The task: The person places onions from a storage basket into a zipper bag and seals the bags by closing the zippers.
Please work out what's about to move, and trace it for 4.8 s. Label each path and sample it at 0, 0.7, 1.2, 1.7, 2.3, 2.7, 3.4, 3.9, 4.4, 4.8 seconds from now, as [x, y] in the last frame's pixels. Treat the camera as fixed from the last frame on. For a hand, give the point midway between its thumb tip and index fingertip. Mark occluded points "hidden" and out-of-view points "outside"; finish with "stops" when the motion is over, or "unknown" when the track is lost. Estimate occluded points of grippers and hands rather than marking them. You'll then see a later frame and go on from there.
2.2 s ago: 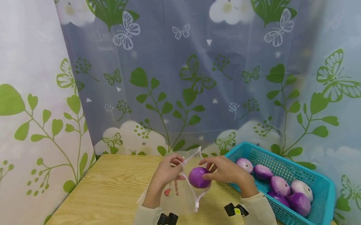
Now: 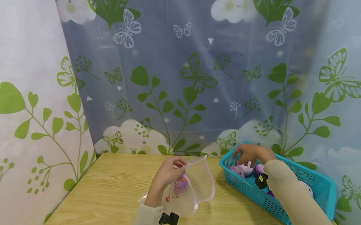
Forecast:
purple and white onion: [237, 171] [237, 171] [237, 171] [244, 175] [245, 176] [247, 176] [246, 170] [239, 161] [222, 165] [213, 168]
right hand: [233, 159] [232, 165] [235, 168] [237, 171] [239, 173] [241, 173] [241, 162] [233, 154] [219, 158] [211, 163]

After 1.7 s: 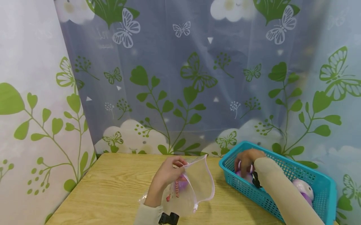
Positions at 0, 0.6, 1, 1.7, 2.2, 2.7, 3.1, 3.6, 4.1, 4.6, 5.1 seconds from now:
purple and white onion: [244, 175] [246, 175] [247, 176] [247, 170] [239, 160] [223, 165] [214, 168] [206, 174] [204, 169] stops
right hand: [237, 170] [239, 172] [241, 173] [241, 162] [233, 153] [219, 158] [211, 163] [203, 168] [202, 164] stops

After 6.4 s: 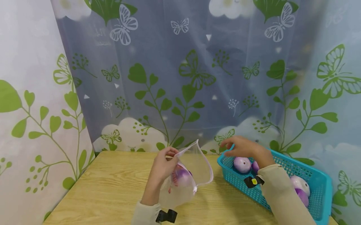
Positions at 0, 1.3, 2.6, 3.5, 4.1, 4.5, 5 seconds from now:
clear zipper bag: [184, 178] [180, 173] [183, 189] [182, 191] [182, 190] [181, 190] [178, 193]
dark purple onion: [178, 173] [170, 170] hidden hidden hidden hidden hidden
purple and white onion: [183, 179] [172, 182] [173, 192] [174, 195] stops
pale purple onion: [242, 164] [242, 164] [242, 166] [243, 154] [230, 159] [214, 171] [209, 169]
left hand: [179, 153] [173, 148] [188, 164] stops
right hand: [220, 150] [235, 153] [238, 160] [237, 150] [225, 153] [210, 163] [205, 163]

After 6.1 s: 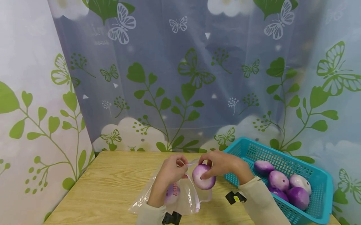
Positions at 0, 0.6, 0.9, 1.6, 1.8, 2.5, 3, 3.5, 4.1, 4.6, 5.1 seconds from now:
pale purple onion: [204, 177] [185, 181] stops
right hand: [200, 169] [201, 167] [204, 165] [215, 160] [219, 158] [235, 158] [245, 158] [254, 159] [254, 160] [251, 159] [250, 159]

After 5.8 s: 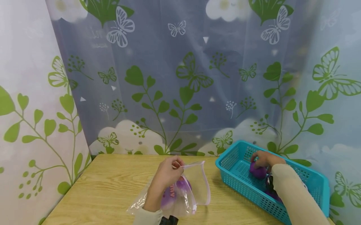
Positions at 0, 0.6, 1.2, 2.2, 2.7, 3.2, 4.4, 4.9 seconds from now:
dark purple onion: [258, 169] [251, 162] [242, 158] [231, 159] [226, 161] [217, 167] [208, 182] [204, 182]
right hand: [249, 161] [245, 153] [237, 149] [225, 151] [219, 154] [212, 159] [204, 172] [200, 174]

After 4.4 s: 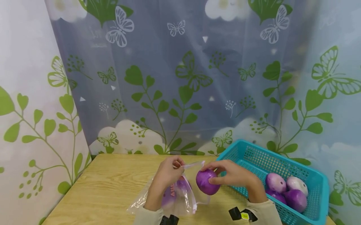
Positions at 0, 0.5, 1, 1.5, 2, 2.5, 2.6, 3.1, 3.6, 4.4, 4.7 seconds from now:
dark purple onion: [208, 181] [203, 181] [197, 180] [194, 182] [186, 180] [183, 188] [182, 188] stops
right hand: [203, 171] [199, 173] [195, 171] [193, 174] [192, 173] [191, 176] [192, 175] [200, 168] [209, 161] [229, 158] [239, 158]

